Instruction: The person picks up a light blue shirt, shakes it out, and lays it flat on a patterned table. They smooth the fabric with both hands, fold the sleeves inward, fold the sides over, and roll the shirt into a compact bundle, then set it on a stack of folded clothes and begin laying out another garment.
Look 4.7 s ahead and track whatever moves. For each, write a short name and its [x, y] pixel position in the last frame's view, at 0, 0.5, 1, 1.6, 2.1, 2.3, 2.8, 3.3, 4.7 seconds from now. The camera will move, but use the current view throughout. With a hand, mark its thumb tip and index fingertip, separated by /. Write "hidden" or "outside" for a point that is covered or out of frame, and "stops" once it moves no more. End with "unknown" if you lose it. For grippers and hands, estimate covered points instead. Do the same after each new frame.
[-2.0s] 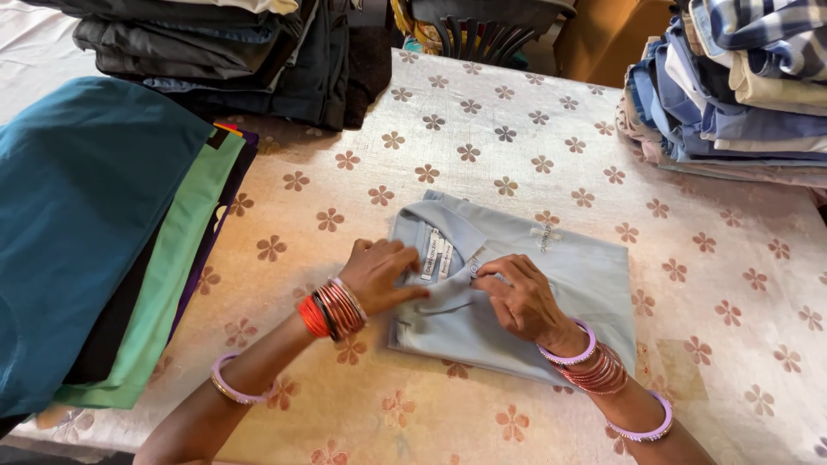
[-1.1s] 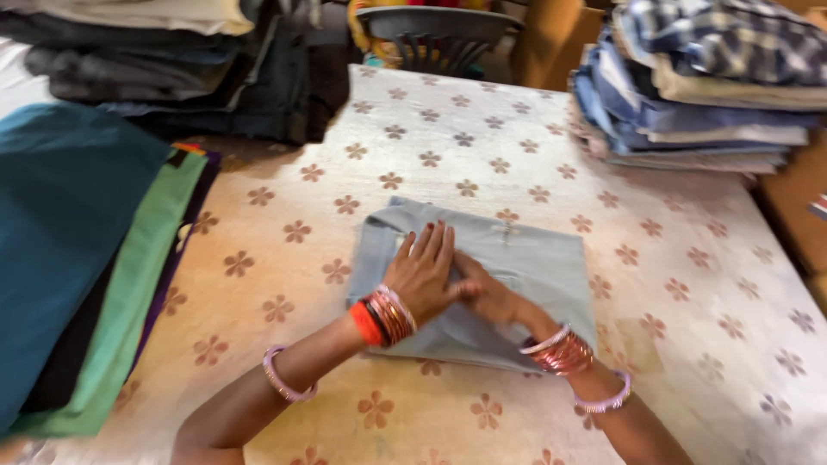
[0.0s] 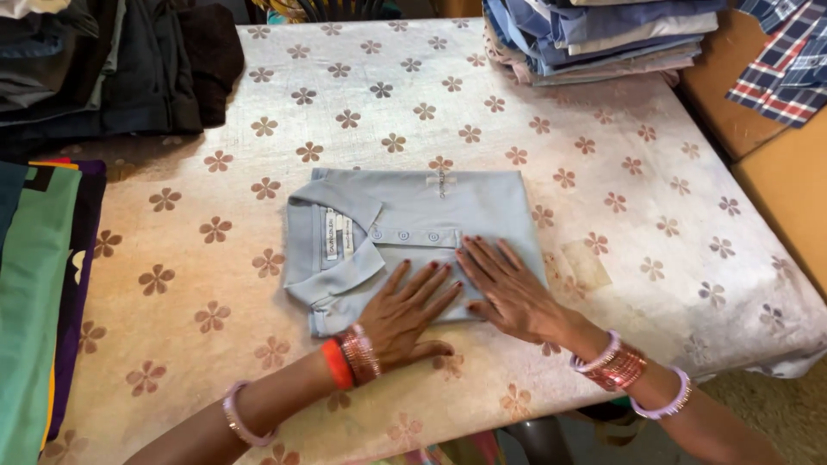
light blue polo shirt: [416, 249] [416, 249] [416, 249] [416, 249] [416, 249] [419, 256] [427, 252] [403, 240] outside
left hand: [451, 346]/[450, 274] [395, 389]/[385, 316] [405, 229]/[387, 186] [403, 228]/[373, 189] [236, 200]/[254, 191] [231, 203]/[257, 203] [437, 303]/[457, 326] [432, 276]/[493, 282] outside
right hand: [474, 293]/[474, 231] [538, 309]/[537, 255] [464, 210]/[469, 172] [501, 197]/[535, 167] [504, 223]/[523, 204] [509, 229]/[526, 212] [509, 239]/[519, 202] [489, 193]/[489, 148] outside

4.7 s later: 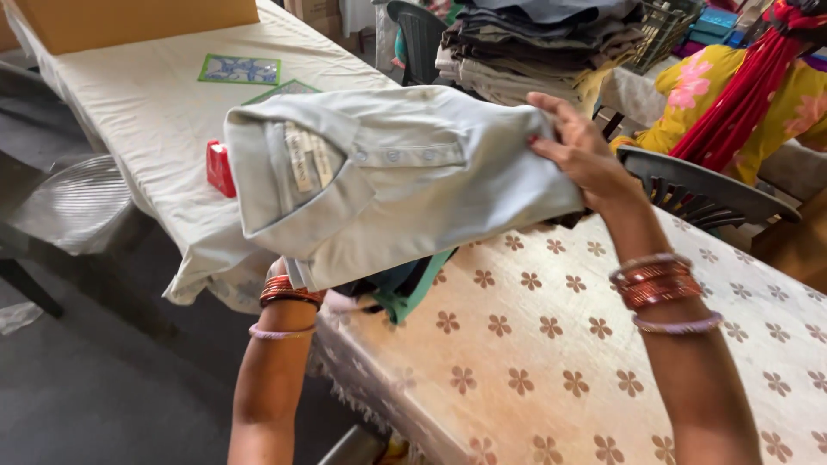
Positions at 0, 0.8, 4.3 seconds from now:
light blue polo shirt: [407, 174] [402, 192] [476, 214]
left hand: [342, 233]/[372, 218] [298, 168]/[333, 160] outside
right hand: [533, 143]/[531, 100] [476, 144]/[467, 133] outside

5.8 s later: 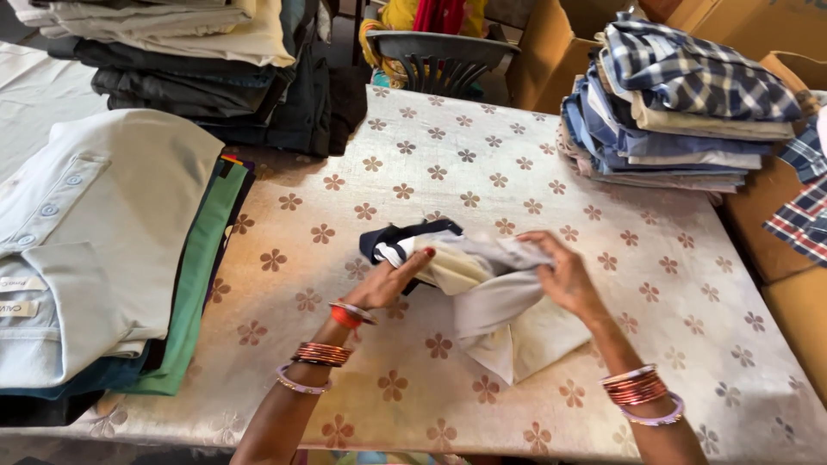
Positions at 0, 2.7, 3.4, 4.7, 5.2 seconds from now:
white shirt with navy trim: [485, 287] [559, 83] [460, 239] [465, 265] [485, 303]
left hand: [424, 254]/[437, 254] outside [314, 304]/[298, 273] [328, 381]/[334, 364] [354, 434]/[336, 441]
right hand: [539, 270]/[521, 239] [825, 165]/[823, 160] [624, 342]/[624, 326] [732, 397]/[707, 387] unknown

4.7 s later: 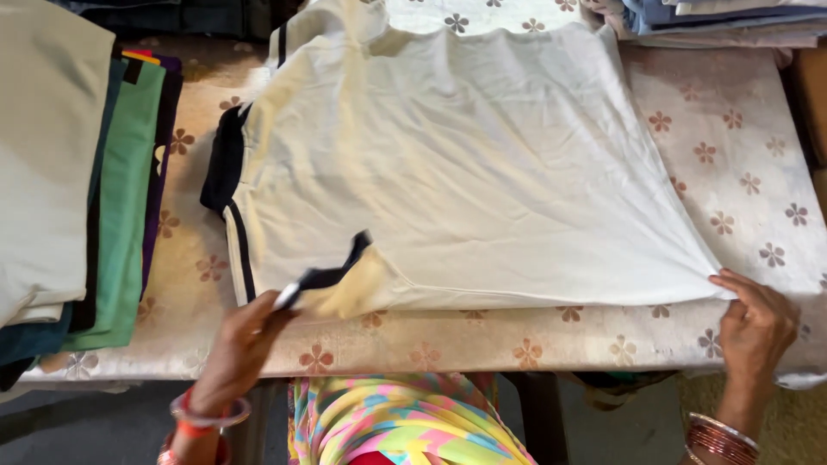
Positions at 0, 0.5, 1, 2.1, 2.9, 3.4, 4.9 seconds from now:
white shirt with navy trim: [452, 174] [471, 220] [468, 218] [442, 202] [455, 206] [472, 236] [466, 205]
left hand: [295, 322]/[298, 304] [325, 373]/[311, 378] [218, 158]/[215, 158] [237, 167]/[223, 139] [260, 85]/[244, 78] [272, 78]/[238, 62] [330, 41]/[315, 27]

